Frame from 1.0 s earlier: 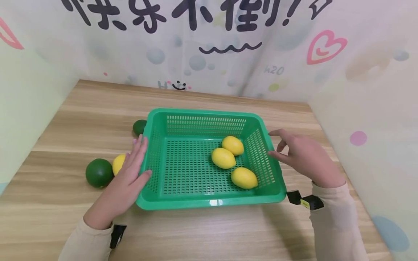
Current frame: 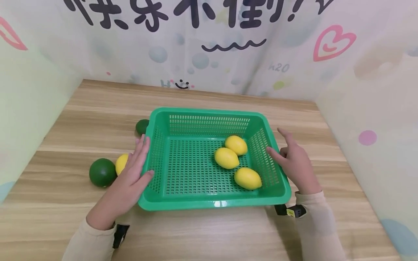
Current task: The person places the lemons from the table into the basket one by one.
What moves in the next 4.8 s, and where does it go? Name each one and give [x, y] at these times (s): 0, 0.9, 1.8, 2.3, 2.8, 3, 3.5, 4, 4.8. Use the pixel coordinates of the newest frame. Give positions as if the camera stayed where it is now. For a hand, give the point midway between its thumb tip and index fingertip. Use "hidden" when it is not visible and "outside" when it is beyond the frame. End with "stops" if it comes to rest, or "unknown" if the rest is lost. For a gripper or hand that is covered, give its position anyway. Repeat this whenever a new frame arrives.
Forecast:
dark green lemon: [103, 173] hidden [102, 169] [100, 165] [102, 162] [103, 161] [105, 156] [114, 149] [121, 133]
left hand: [151, 153] [123, 150] [106, 166] [103, 161] [104, 158] [104, 157] [106, 151] [118, 143] [126, 128]

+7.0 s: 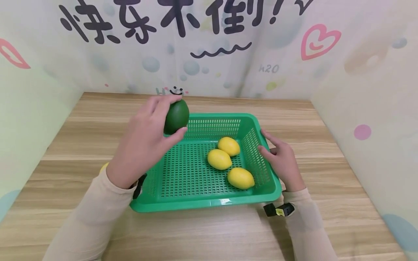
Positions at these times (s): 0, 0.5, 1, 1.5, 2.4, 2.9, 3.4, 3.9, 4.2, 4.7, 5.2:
dark green lemon: [175, 117] [182, 119] [189, 124] [194, 130] [197, 134] [198, 139] [197, 141] [197, 143] stops
left hand: [183, 114] [187, 119] [194, 125] [199, 131] [203, 136] [204, 141] stops

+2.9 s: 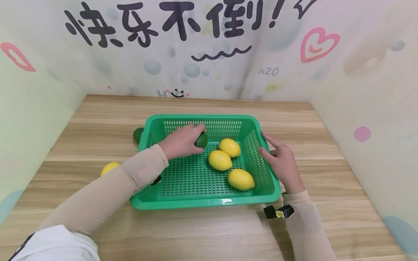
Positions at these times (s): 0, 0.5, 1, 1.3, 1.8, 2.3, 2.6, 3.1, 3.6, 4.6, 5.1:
dark green lemon: [199, 140] [198, 142] [198, 144] [197, 145] [196, 146] [196, 146] [194, 149] stops
left hand: [205, 142] [205, 143] [203, 142] [202, 142] [202, 143] [202, 145] [201, 139] [198, 132] [184, 117] [138, 118] [125, 135]

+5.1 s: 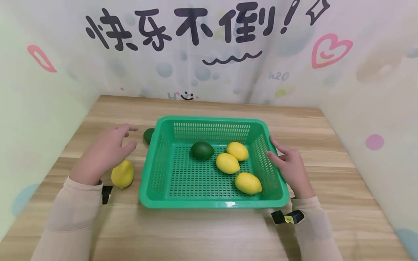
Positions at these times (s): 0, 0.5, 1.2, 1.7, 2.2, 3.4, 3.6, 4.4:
yellow lemon: [123, 174] [123, 174] [123, 174] [124, 173] [124, 168] [128, 154] [129, 153] [128, 150]
left hand: [137, 134] [134, 150] [125, 167] [128, 167] [129, 164] [133, 152] [134, 150] [133, 147]

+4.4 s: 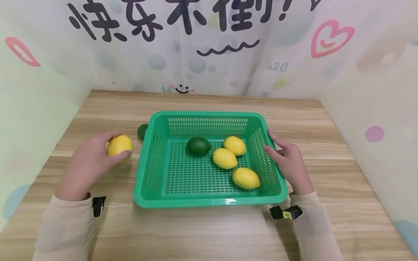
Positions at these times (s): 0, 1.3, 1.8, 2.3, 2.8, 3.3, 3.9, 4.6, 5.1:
yellow lemon: [120, 149] [128, 137] [130, 135] [134, 130] [137, 129] [146, 127] [159, 128] [172, 130] [179, 130]
left hand: [126, 144] [134, 131] [136, 129] [140, 124] [144, 123] [153, 121] [166, 123] [178, 126] [185, 127]

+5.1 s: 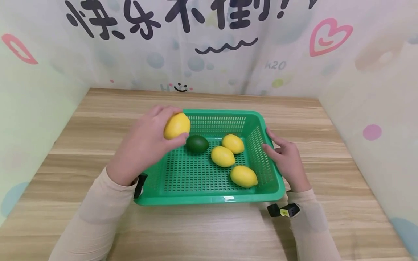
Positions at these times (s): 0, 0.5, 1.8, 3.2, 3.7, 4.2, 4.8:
yellow lemon: [177, 128] [182, 130] [197, 138] [206, 146] [208, 151] [207, 153] [204, 154]
left hand: [183, 124] [187, 127] [203, 137] [210, 147] [213, 152] [212, 153] [207, 154]

